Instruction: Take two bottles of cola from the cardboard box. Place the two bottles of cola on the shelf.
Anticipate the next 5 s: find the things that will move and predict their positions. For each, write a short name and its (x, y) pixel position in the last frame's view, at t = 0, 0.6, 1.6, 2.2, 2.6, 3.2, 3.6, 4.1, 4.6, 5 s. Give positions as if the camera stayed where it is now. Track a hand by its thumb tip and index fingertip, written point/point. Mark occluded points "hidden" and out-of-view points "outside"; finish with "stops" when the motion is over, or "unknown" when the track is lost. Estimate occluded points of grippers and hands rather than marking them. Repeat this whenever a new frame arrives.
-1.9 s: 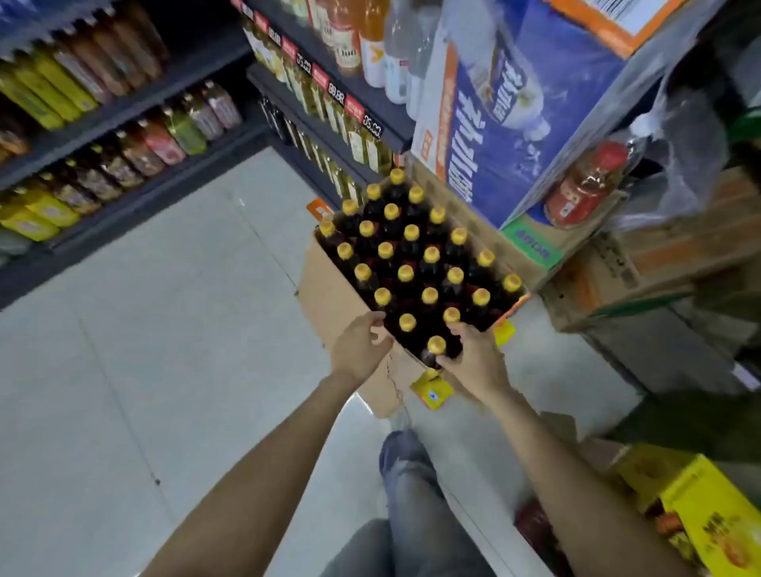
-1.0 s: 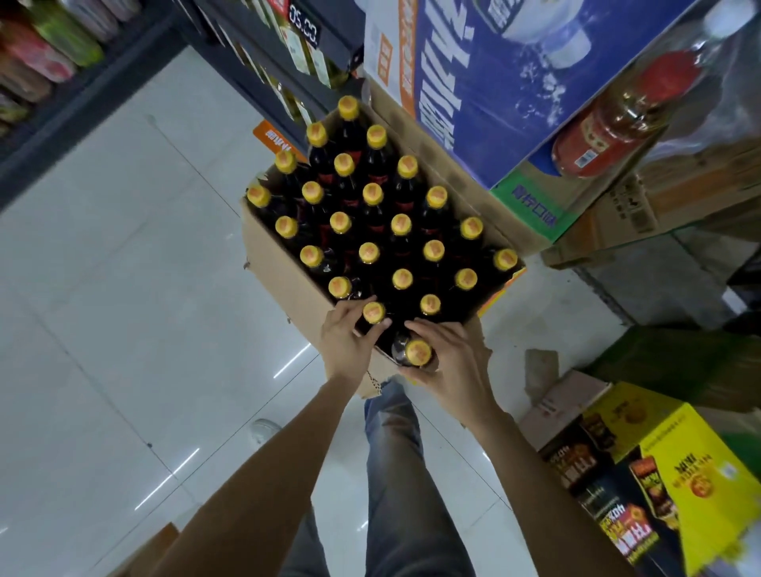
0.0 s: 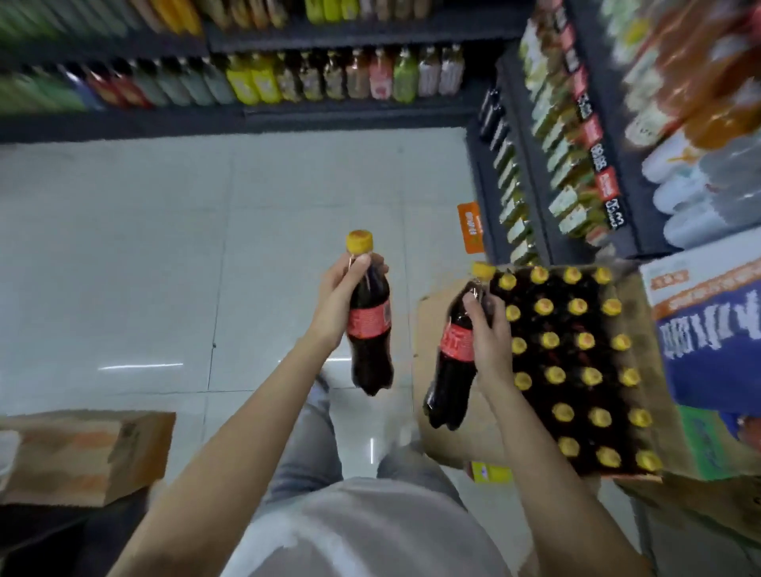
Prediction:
yellow-capped cola bottle: (370, 319) outside outside outside outside outside outside outside hidden hidden
yellow-capped cola bottle: (459, 347) (71, 67) outside outside outside outside outside outside hidden hidden
left hand: (372, 257)/(381, 265) outside/(8, 44) outside outside outside outside outside outside outside (144, 45)/(157, 50)
right hand: (466, 295)/(467, 293) (76, 54)/(79, 34) outside outside outside outside outside outside outside (166, 89)/(187, 92)

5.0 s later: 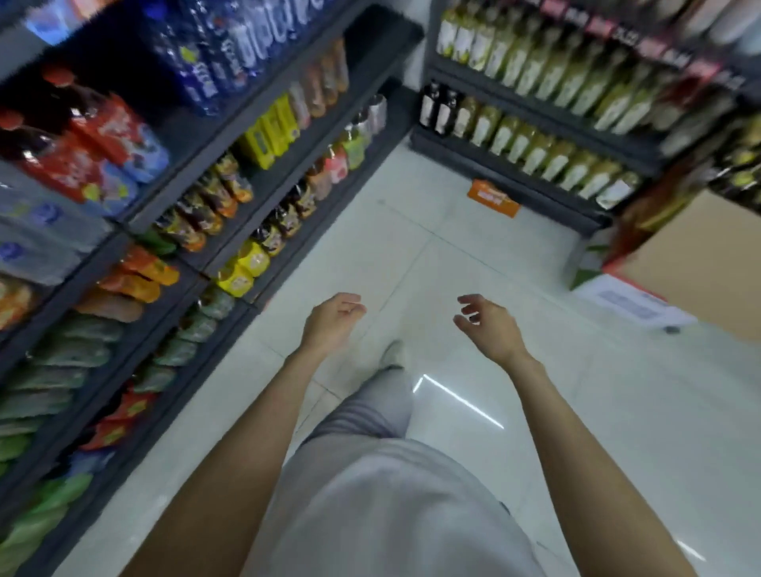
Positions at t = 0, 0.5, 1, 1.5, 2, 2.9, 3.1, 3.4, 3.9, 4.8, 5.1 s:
yellow-capped cola bottle: hidden outside outside outside outside outside outside outside (336, 464) outside outside
yellow-capped cola bottle: hidden outside outside outside outside outside outside outside (370, 317) outside outside
left hand: (363, 309)/(363, 302) (543, 227)/(536, 228) outside outside outside outside outside (717, 210)/(664, 216) (345, 379)/(242, 420) outside outside
right hand: (454, 315)/(457, 299) (679, 289)/(677, 286) outside outside outside outside outside (684, 160)/(674, 165) (272, 259)/(245, 264) outside outside

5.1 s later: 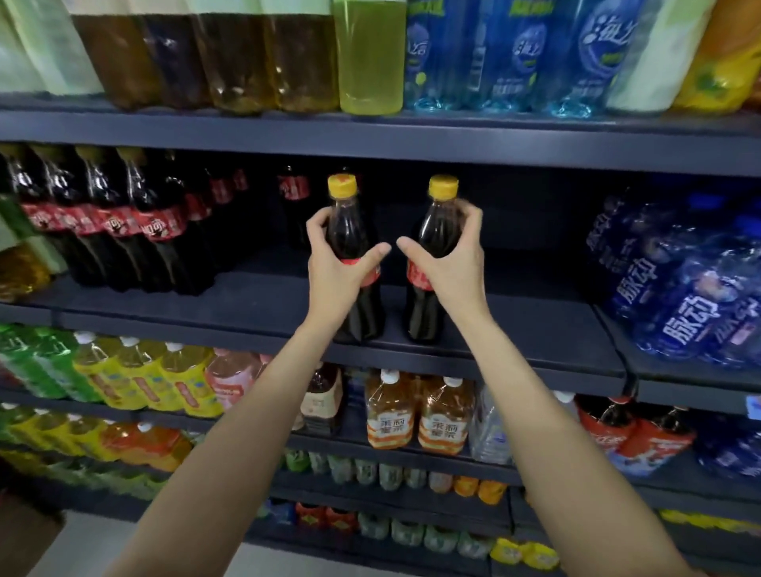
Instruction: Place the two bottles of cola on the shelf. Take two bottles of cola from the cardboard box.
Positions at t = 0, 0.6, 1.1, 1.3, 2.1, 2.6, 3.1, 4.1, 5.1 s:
yellow-capped cola bottle: (356, 262) (339, 212) (331, 197) (331, 200) (335, 209) stops
yellow-capped cola bottle: (430, 262) (410, 220) (389, 192) (388, 190) (399, 196) stops
left hand: (385, 248)/(338, 214) (359, 247)/(317, 210) (350, 233)/(311, 198) (350, 235)/(309, 200) (497, 350)/(511, 336) outside outside unknown
right hand: (400, 241)/(444, 203) (387, 245)/(428, 214) (373, 211)/(403, 186) (375, 212)/(407, 187) (552, 379)/(553, 357) outside unknown

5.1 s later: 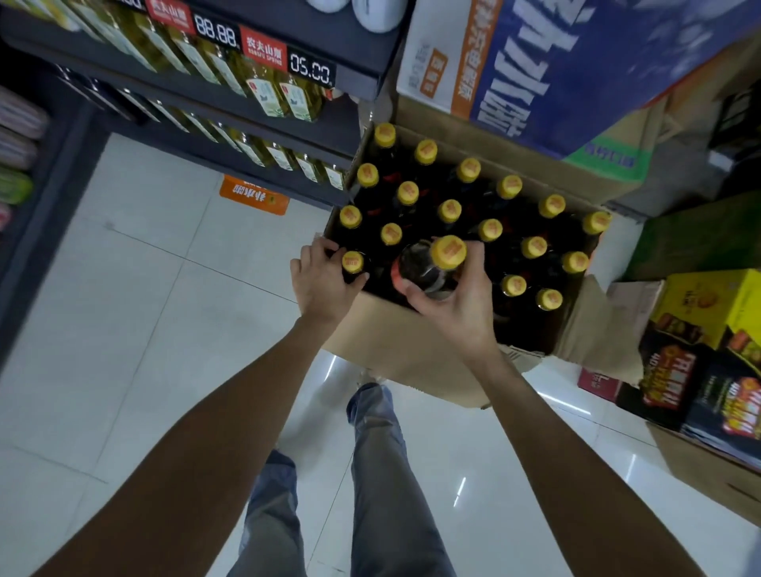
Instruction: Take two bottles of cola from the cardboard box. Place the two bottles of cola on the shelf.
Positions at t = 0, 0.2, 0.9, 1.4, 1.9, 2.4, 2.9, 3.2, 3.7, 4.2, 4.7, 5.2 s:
yellow-capped cola bottle: (352, 265) (358, 266) (330, 261) hidden hidden hidden hidden hidden hidden hidden hidden hidden
yellow-capped cola bottle: (428, 264) (421, 269) (428, 256) outside outside hidden hidden hidden hidden hidden hidden hidden
left hand: (367, 274)/(342, 255) (377, 278)/(339, 247) (359, 280)/(327, 237) outside outside unknown
right hand: (401, 281)/(444, 247) (396, 284)/(436, 251) (400, 268)/(439, 232) (35, 323)/(57, 234) outside unknown

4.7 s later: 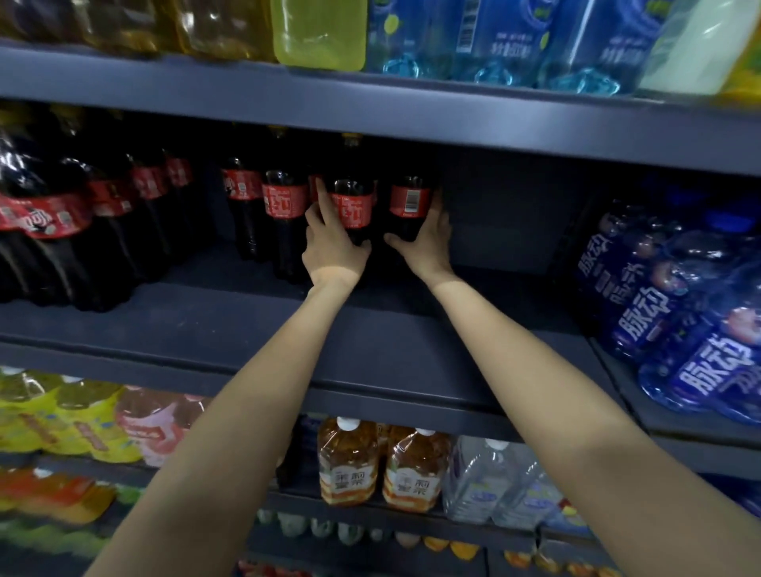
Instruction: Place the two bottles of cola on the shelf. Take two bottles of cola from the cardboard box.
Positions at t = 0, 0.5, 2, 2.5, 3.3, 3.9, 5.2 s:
left hand: (370, 240)/(317, 182) (424, 316)/(421, 304) unknown
right hand: (386, 234)/(438, 192) (494, 334)/(495, 312) unknown

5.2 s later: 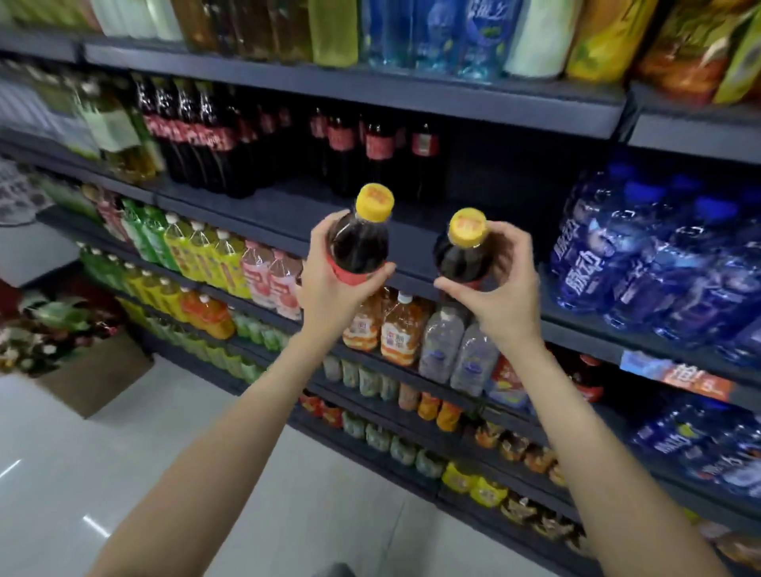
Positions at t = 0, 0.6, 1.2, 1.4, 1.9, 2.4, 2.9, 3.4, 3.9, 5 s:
yellow-capped cola bottle: (358, 247) (407, 168) (410, 164) (419, 158) (418, 161) (418, 161) hidden hidden hidden hidden
yellow-capped cola bottle: (463, 256) (460, 172) (455, 156) (460, 151) (457, 156) (457, 156) hidden hidden hidden hidden
left hand: (390, 265)/(346, 217) (430, 163)/(401, 141) (426, 179)/(396, 131) (434, 172)/(405, 127) (431, 184)/(403, 137) (439, 271)/(445, 267) outside outside unknown
right hand: (435, 279)/(483, 222) (440, 164)/(476, 146) (439, 186)/(477, 141) (441, 178)/(479, 140) (455, 171)/(465, 156) (518, 323)/(526, 318) outside unknown

